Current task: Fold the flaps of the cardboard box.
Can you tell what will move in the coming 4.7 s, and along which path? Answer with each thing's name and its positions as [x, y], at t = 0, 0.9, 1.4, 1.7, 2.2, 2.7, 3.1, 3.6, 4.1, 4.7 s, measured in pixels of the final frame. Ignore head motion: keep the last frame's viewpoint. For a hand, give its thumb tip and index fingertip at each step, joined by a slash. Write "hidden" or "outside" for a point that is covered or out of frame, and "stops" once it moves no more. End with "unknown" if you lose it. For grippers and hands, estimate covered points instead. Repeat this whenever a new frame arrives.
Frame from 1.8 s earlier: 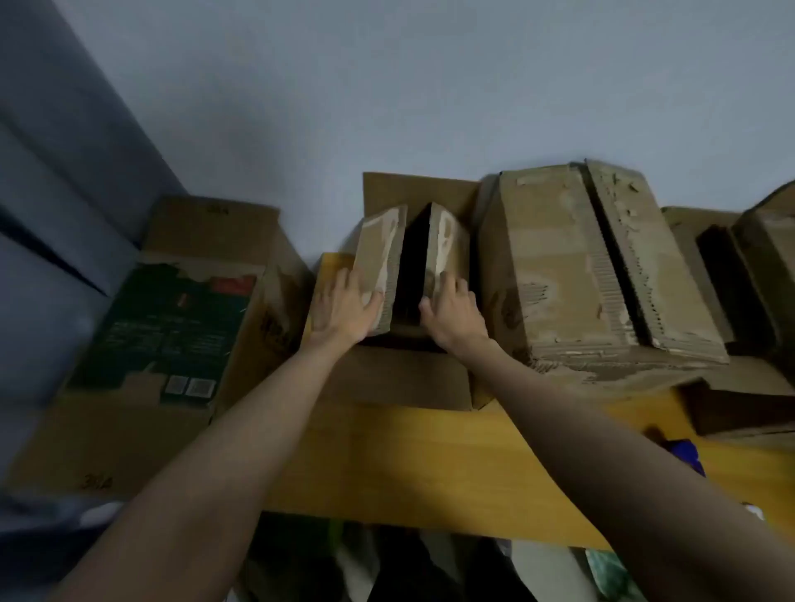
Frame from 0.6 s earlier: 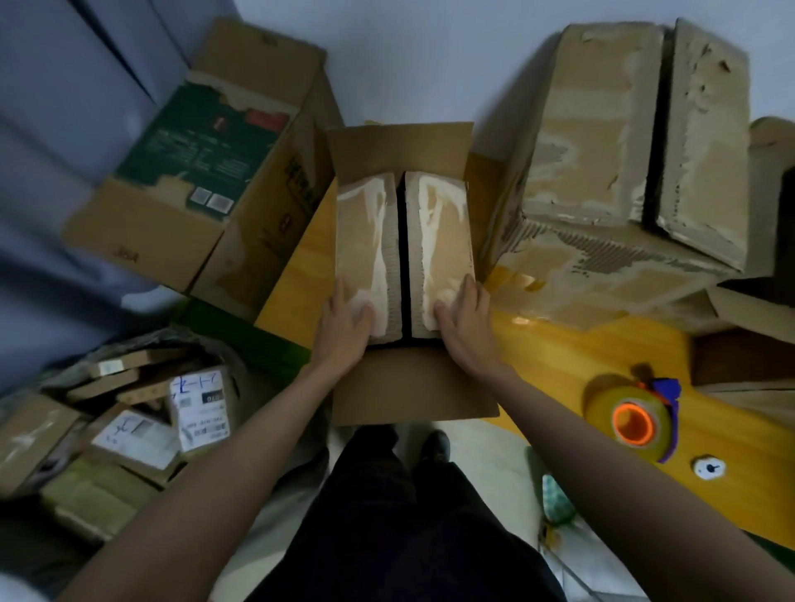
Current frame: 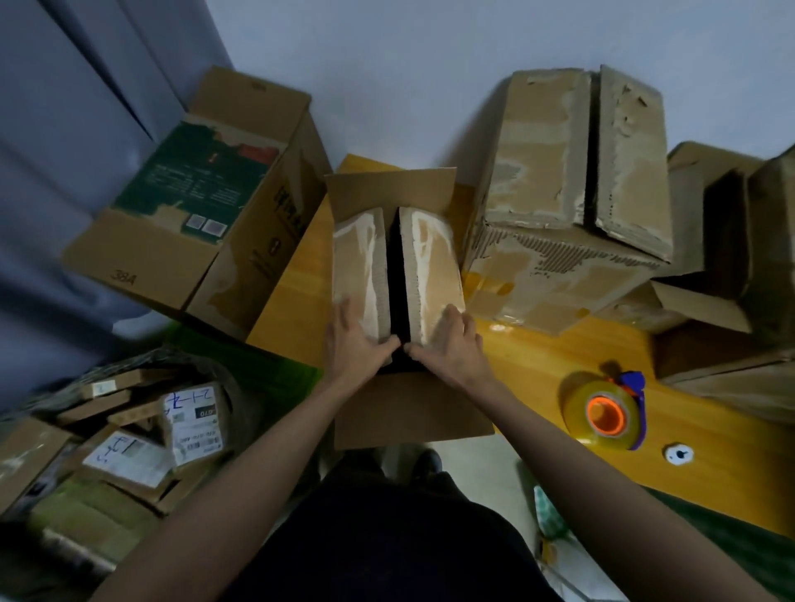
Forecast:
small cardboard box: [397, 298] [369, 312] [368, 306] [363, 302] [364, 305] [367, 307] [377, 292] [365, 288] [363, 288] [354, 291]
left hand: [399, 335]/[351, 294] [247, 332]/[250, 321] [330, 277]/[314, 226] [340, 266]/[325, 209] [328, 268]/[302, 230] [378, 231]/[364, 207] [426, 221]/[415, 183] [405, 232]/[400, 195] [392, 222]/[381, 211] [262, 229]/[233, 212]
right hand: [407, 346]/[449, 307] [473, 319]/[470, 314] [465, 324]/[471, 322] [459, 321]/[456, 336] [473, 342]/[489, 350] [479, 349]/[486, 353] [484, 318]/[472, 324] [423, 333]/[436, 313] [453, 332]/[447, 304] [428, 336]/[442, 290]

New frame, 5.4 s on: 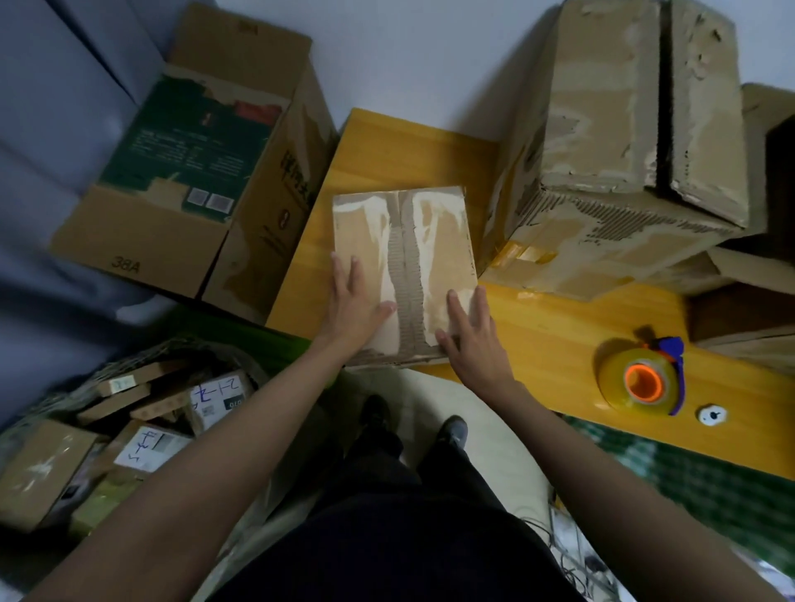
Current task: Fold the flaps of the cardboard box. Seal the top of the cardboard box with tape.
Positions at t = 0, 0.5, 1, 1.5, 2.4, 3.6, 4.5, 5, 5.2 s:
small cardboard box: [404, 276] [403, 279] [404, 282] [405, 280] [416, 284] [431, 282] [416, 284] [416, 293] [416, 293]
blue and orange tape dispenser with tape roll: [642, 379] [642, 379] [642, 379] [642, 379] [650, 377] [589, 353] [474, 295] stops
left hand: [396, 302]/[354, 258] [401, 312]/[377, 266] [407, 313]/[388, 269] [420, 326]/[410, 279] [544, 355]/[535, 318] [471, 278]/[473, 258] [395, 348]/[377, 277] [394, 262]/[402, 244] [439, 244]/[450, 236]
right hand: [438, 329]/[452, 291] [441, 332]/[455, 294] [438, 340]/[449, 298] [450, 340]/[453, 300] [644, 391]/[660, 378] [603, 375]/[630, 360] [492, 310]/[499, 287] [488, 310]/[491, 277] [487, 315]/[492, 280]

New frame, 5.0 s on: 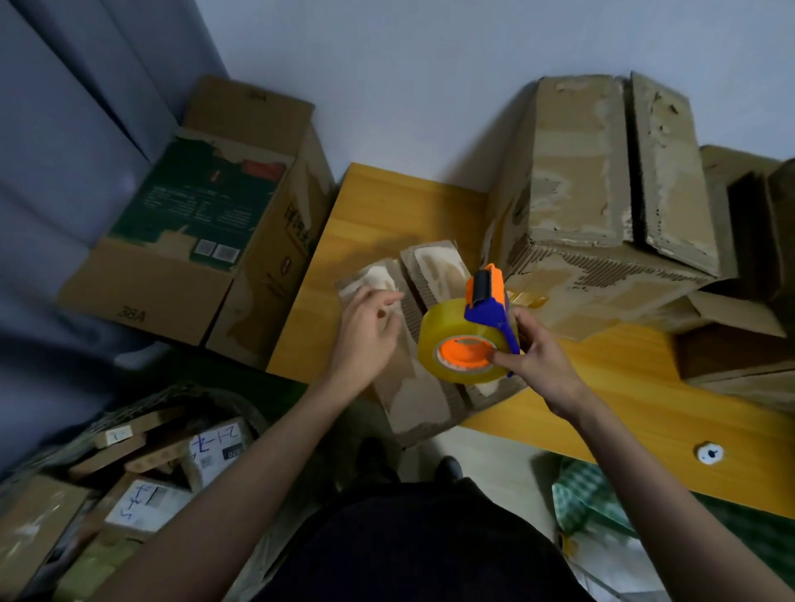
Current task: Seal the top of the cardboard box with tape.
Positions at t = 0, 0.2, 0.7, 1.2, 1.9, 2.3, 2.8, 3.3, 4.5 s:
blue and orange tape dispenser with tape roll: [467, 335] [468, 337] [465, 357] [464, 356] [476, 352] [477, 352] [477, 365] [452, 348] [431, 270]
left hand: [396, 310]/[403, 292] [439, 296]/[449, 288] [454, 317]/[458, 299] [451, 325]/[451, 293] [454, 280]/[443, 303] [439, 304]/[435, 301] [410, 299]/[413, 301] [388, 231]/[390, 234] [394, 251]/[390, 254]
right hand: [486, 355]/[488, 323] [485, 360]/[488, 326] [479, 364]/[480, 330] [495, 327]/[478, 322] [496, 334]/[489, 321] [477, 361]/[499, 327] [463, 395]/[485, 336] [452, 385]/[473, 333] [409, 311]/[444, 294]

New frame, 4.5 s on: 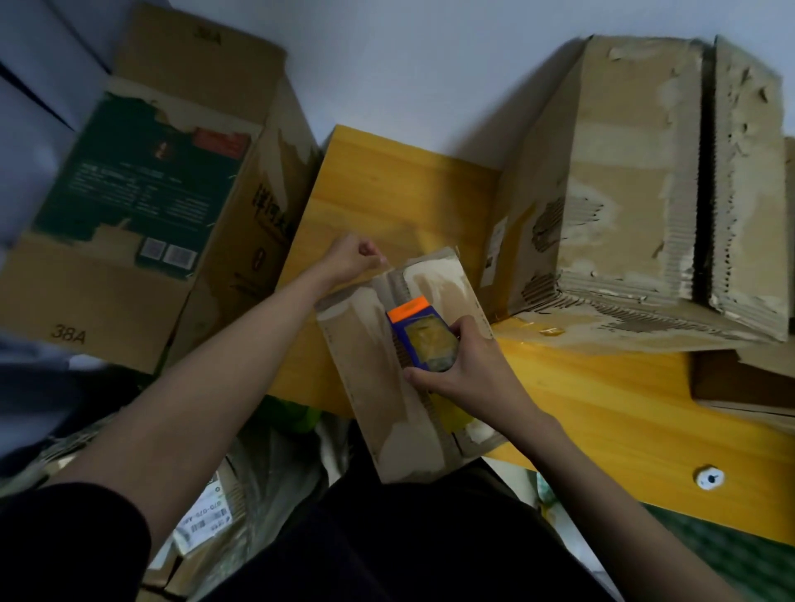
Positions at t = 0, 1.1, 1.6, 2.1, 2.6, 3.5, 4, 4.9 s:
small cardboard box: [410, 362] [409, 353] [414, 349] [415, 355] [417, 362] [419, 361] [402, 319] [406, 332]
blue and orange tape dispenser with tape roll: [430, 348] [430, 332] [480, 398] [469, 416] [473, 423] [468, 421] [453, 363] [519, 457]
left hand: [385, 258]/[380, 262] [382, 262]/[372, 274] [381, 260]/[371, 270] [384, 265]/[375, 273] [390, 309]/[403, 274] [406, 365]/[421, 309] [386, 321]/[399, 272] [388, 330]/[406, 281]
right hand: [400, 368]/[443, 339] [416, 362]/[448, 322] [464, 441]/[493, 390] [444, 441]/[474, 407] [456, 449]/[483, 428] [462, 469]/[474, 422] [451, 396]/[462, 364] [496, 511]/[528, 459]

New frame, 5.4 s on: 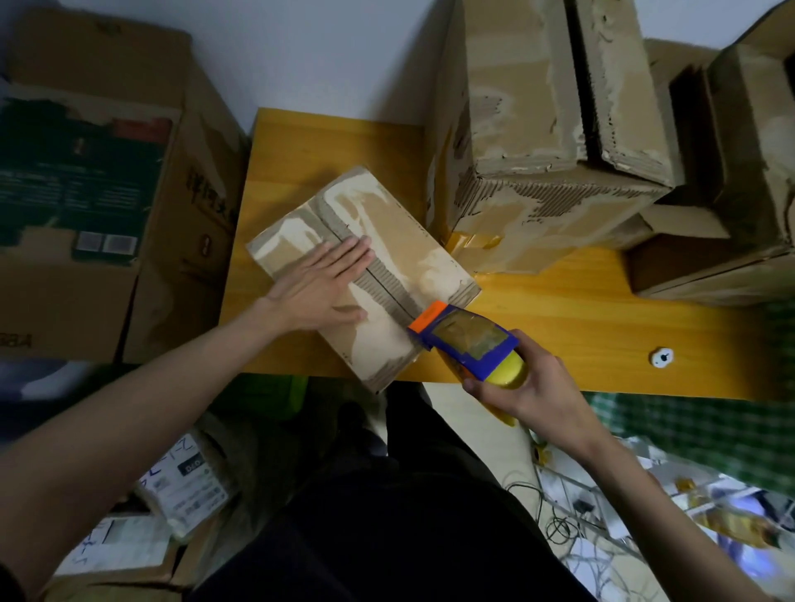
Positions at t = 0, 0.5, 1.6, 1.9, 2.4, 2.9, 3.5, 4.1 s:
small cardboard box: [363, 276] [365, 274] [323, 232] stops
blue and orange tape dispenser with tape roll: [475, 350] [472, 353] [463, 330] [463, 330] [457, 326] [438, 322] [429, 313] [432, 331]
left hand: [369, 307]/[368, 244] [420, 372]/[403, 283] [379, 312]/[363, 239] [381, 307]/[387, 259] [380, 310]/[391, 265] stops
right hand: [468, 382]/[479, 349] [462, 382]/[477, 353] [454, 361]/[463, 326] [457, 363]/[467, 334] [452, 341]/[456, 296] [422, 323]/[419, 295] [416, 312]/[413, 289] [431, 341]/[422, 311]

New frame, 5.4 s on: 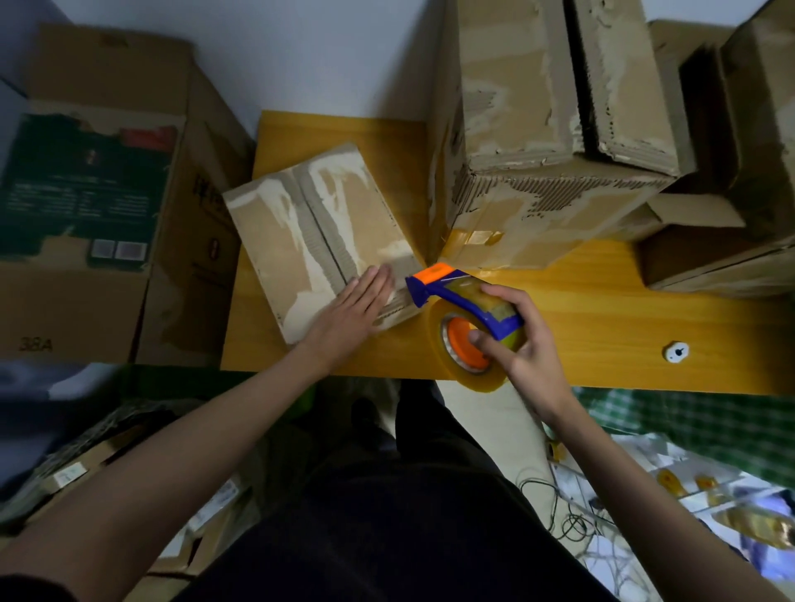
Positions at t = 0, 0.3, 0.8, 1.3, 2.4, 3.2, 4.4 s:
small cardboard box: [323, 241] [323, 250] [319, 241] [330, 254] [344, 314] [343, 327] [336, 329]
blue and orange tape dispenser with tape roll: [470, 325] [465, 316] [456, 301] [445, 294] [454, 281] [472, 283] [436, 304]
left hand: [382, 321]/[386, 273] [358, 272]/[333, 231] [390, 306]/[366, 251] [376, 341]/[369, 283] [347, 223]/[341, 218] [375, 221]/[376, 215] [354, 268]/[349, 260]
right hand: [469, 335]/[482, 290] [468, 325]/[480, 281] [473, 293]/[478, 255] [468, 284]/[466, 251] [473, 271]/[473, 236] [488, 289]/[497, 241] [446, 350]/[450, 287]

